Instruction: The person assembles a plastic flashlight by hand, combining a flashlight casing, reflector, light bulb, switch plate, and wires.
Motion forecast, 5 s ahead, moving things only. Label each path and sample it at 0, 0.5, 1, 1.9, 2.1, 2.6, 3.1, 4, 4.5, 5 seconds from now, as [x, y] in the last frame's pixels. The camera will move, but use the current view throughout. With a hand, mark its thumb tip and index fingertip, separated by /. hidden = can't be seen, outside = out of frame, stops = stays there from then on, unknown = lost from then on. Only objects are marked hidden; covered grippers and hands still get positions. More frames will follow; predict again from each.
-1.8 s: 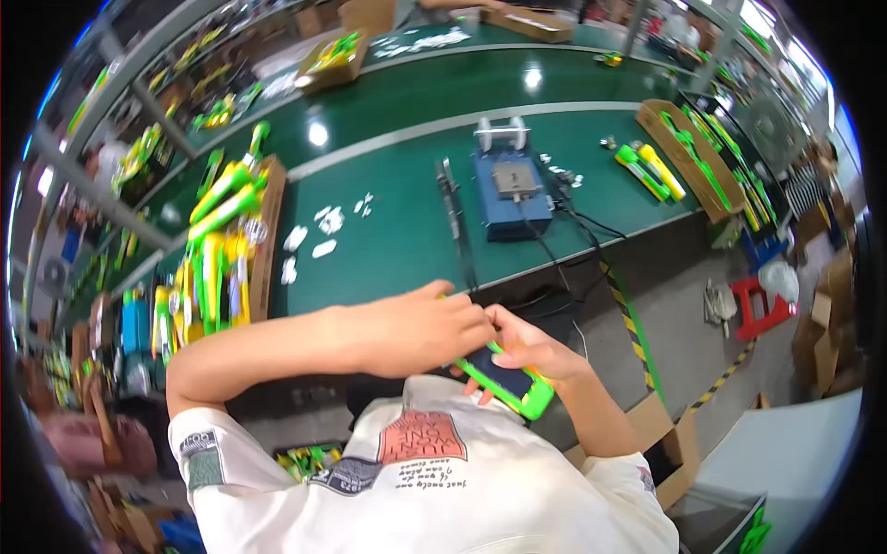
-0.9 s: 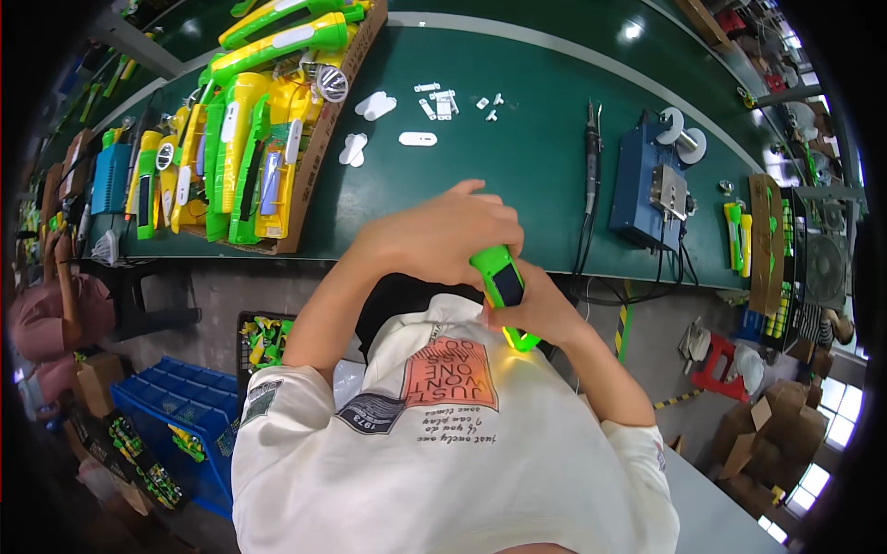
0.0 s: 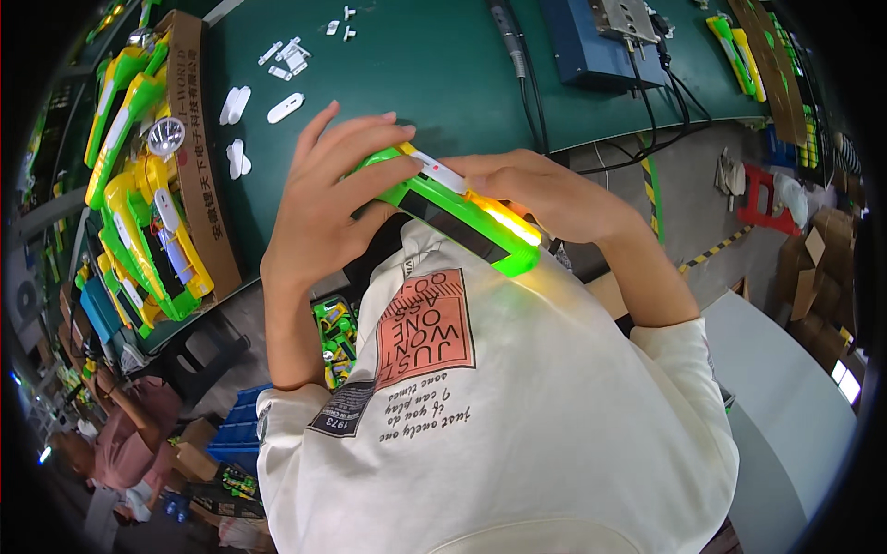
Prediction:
green and yellow flashlight: [452, 208] [447, 181] [468, 168] [487, 144] [491, 141] [495, 140] [490, 142] [501, 146] [504, 153] [503, 157]
white oval cover plate: [237, 158] [237, 158] [237, 158] [237, 158] [241, 157] [259, 144] [337, 131] [365, 128] [361, 135] [400, 139]
left hand: [387, 200]/[413, 166] [399, 188]/[442, 149] [431, 173]/[462, 130] [309, 119]/[293, 95] [238, 168]/[233, 170] [255, 155]/[243, 156] [328, 145]/[324, 135] [369, 129]/[362, 114] [365, 135]/[363, 116] [407, 139]/[413, 113]
right hand: [475, 184]/[440, 195] [459, 219]/[469, 160] [473, 205]/[471, 142] [476, 185]/[472, 132] [473, 182]/[470, 130] [479, 178]/[477, 131] [468, 178]/[475, 134] [480, 181]/[481, 138] [481, 188]/[483, 143] [485, 191]/[481, 150]

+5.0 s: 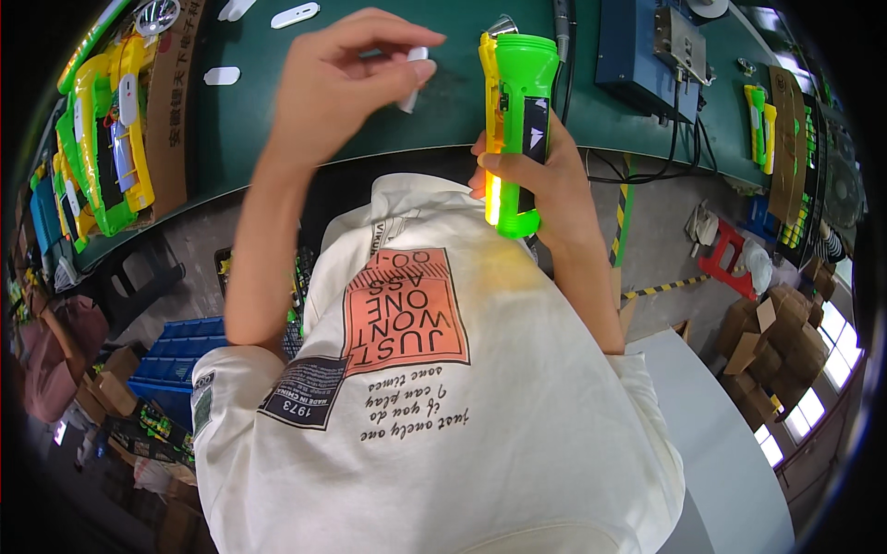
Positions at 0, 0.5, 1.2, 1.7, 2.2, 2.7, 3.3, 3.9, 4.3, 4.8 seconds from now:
green and yellow flashlight: [518, 132] [523, 133] [520, 133] [519, 133] [512, 138] [500, 139] [490, 134] [480, 138] [471, 142] [472, 142]
white oval cover plate: [413, 78] [487, 111] [491, 107] [491, 104] [490, 113] [482, 122] [471, 128] [463, 138] [447, 148] [456, 153]
left hand: [421, 80]/[439, 54] [485, 113]/[490, 71] [490, 108]/[482, 67] [488, 104]/[465, 49] [490, 105]/[498, 92] [473, 98]/[495, 114] [456, 107]/[486, 94] [443, 114]/[475, 92] [480, 141]/[478, 90] [457, 139]/[471, 85]
right hand: [489, 160]/[494, 118] [481, 162]/[504, 109] [479, 166]/[504, 105] [477, 166]/[504, 99] [492, 168]/[479, 123] [493, 185]/[459, 140] [472, 183]/[461, 108] [463, 194]/[454, 109] [453, 208]/[444, 122] [465, 201]/[457, 110]

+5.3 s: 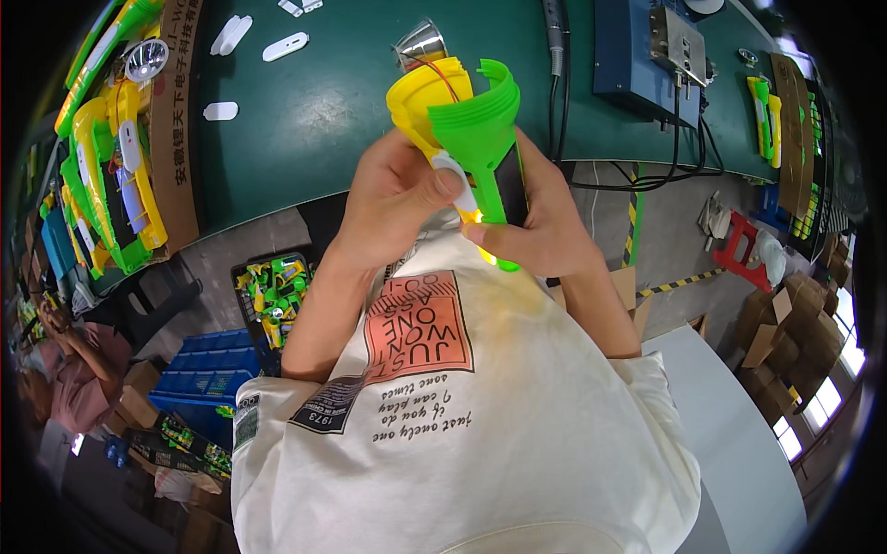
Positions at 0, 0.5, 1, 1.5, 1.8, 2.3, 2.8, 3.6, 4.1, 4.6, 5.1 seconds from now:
green and yellow flashlight: [471, 166] [501, 167] [493, 169] [492, 170] [492, 166] [477, 161] [465, 196] [458, 187] [435, 177] [406, 190] [402, 192]
white oval cover plate: [453, 181] [472, 178] [483, 180] [482, 187] [477, 180] hidden hidden hidden hidden hidden hidden
left hand: [445, 177]/[470, 109] [477, 175]/[484, 117] [480, 169]/[490, 126] [482, 176]/[492, 127] [483, 166]/[488, 131] [499, 202]/[492, 155] [459, 281]/[461, 112] [385, 231]/[462, 94] [366, 195]/[431, 96] [356, 227]/[395, 105] [359, 196]/[384, 114]
right hand: [470, 231]/[461, 128] [518, 238]/[470, 130] [500, 241]/[460, 142] [480, 233]/[456, 146] [459, 217]/[463, 148] [448, 221]/[477, 172] [468, 199]/[506, 185] [454, 209]/[497, 179] [449, 212]/[485, 173] [438, 210]/[471, 192] [427, 220]/[465, 193]

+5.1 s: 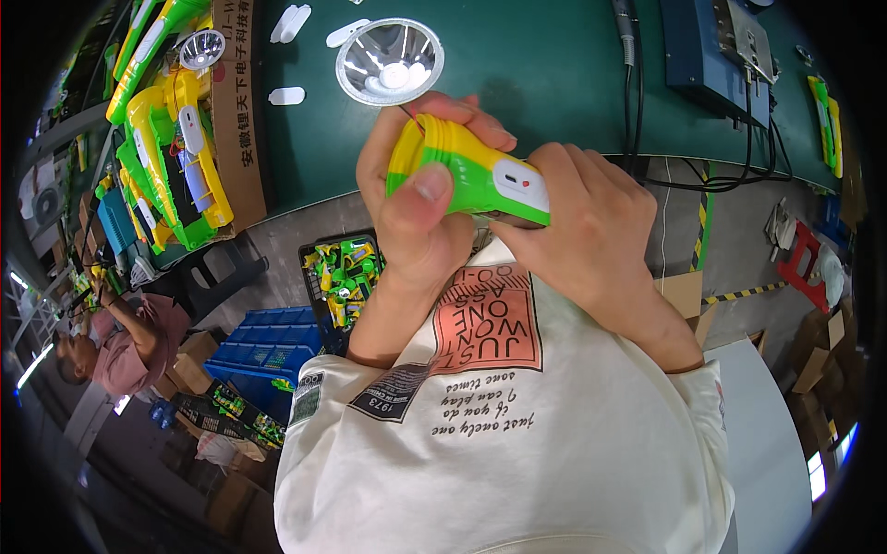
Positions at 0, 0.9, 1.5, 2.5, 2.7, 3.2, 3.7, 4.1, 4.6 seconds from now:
green and yellow flashlight: [478, 180] [530, 160] [567, 155] [565, 142] [577, 141] [578, 141] [583, 149] stops
white oval cover plate: hidden [529, 136] [550, 126] hidden hidden hidden hidden hidden hidden
small white switch button: hidden hidden hidden outside outside outside [577, 117] stops
left hand: [435, 183]/[458, 100] [457, 80]/[516, 62] [525, 67]/[570, 90] [426, 27]/[418, 17] outside outside [552, 122]/[546, 110] [554, 117]/[556, 98] [558, 129]/[561, 106]
right hand: [502, 210]/[541, 185] [506, 193]/[495, 196] [619, 211]/[486, 152] [564, 218]/[533, 158] [571, 212]/[545, 153] [574, 208]/[546, 152] [586, 226]/[544, 165] [586, 233]/[544, 168] [578, 234]/[541, 166]

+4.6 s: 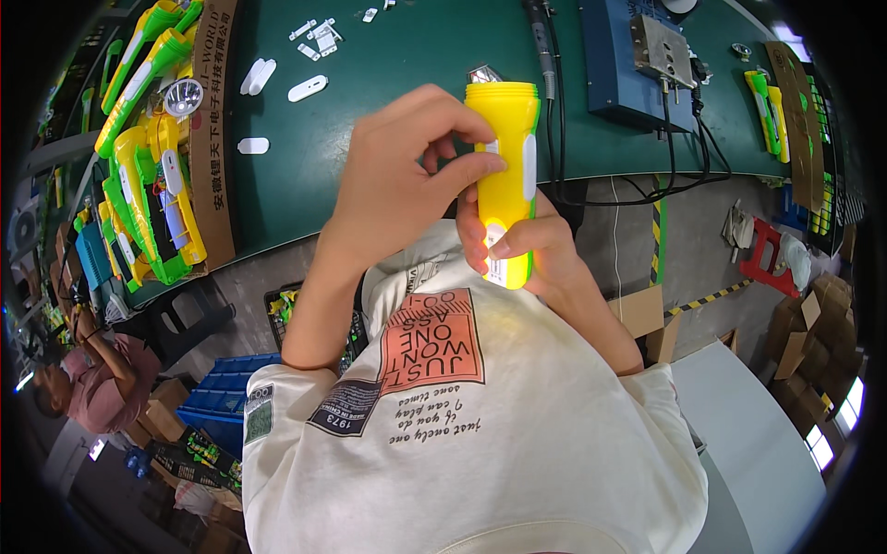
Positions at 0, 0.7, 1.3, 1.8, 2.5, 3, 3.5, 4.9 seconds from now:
green and yellow flashlight: [507, 183] [506, 182] [506, 180] [508, 181] [513, 178] [494, 194] [481, 204] [471, 202]
small white switch button: [492, 150] [492, 157] [488, 158] [490, 158] [497, 152] [479, 171] [465, 179] [449, 172]
left hand: [481, 163]/[482, 143] [470, 163]/[474, 151] [469, 154]/[475, 145] [477, 151]/[484, 139] [488, 155]/[480, 150] [480, 170]/[504, 165] [464, 172]/[490, 166] [447, 169]/[486, 165]
right hand: [506, 254]/[471, 198] [502, 247]/[475, 202] [503, 247]/[471, 197] [504, 246]/[473, 196] [505, 242]/[476, 210] [504, 265]/[455, 217] [495, 275]/[448, 222] [475, 268]/[442, 217]

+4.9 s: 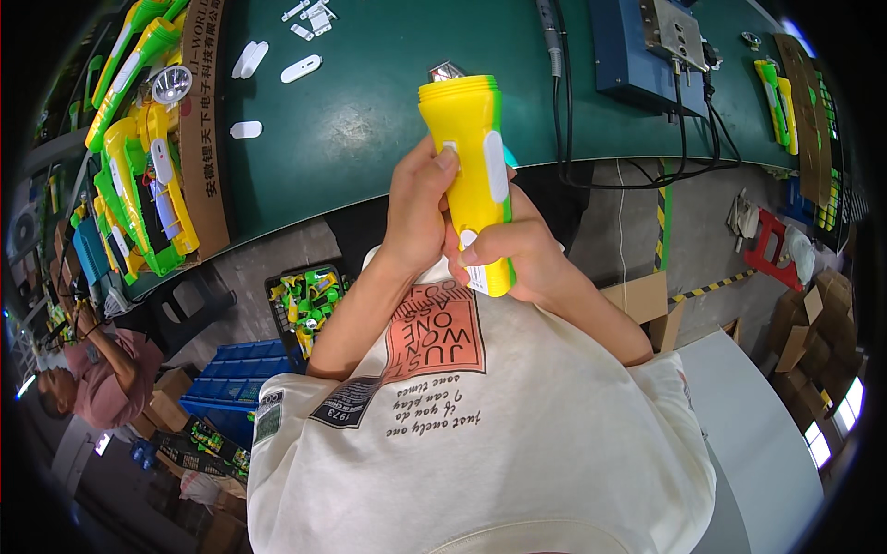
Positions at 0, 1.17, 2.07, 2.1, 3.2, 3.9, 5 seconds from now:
green and yellow flashlight: [473, 183] [422, 157] [408, 132] [430, 143] [425, 119] outside hidden
small white switch button: [449, 151] [405, 143] hidden hidden hidden hidden hidden
left hand: [447, 148]/[489, 144] [407, 138]/[435, 118] [413, 168]/[410, 111] [443, 184]/[429, 124] [467, 107]/[448, 85] unknown
right hand: [477, 253]/[443, 199] [460, 216]/[457, 190] [433, 197]/[433, 148] [440, 196]/[432, 142] [431, 199]/[437, 115] [437, 120]/[456, 64] [453, 146]/[462, 146]

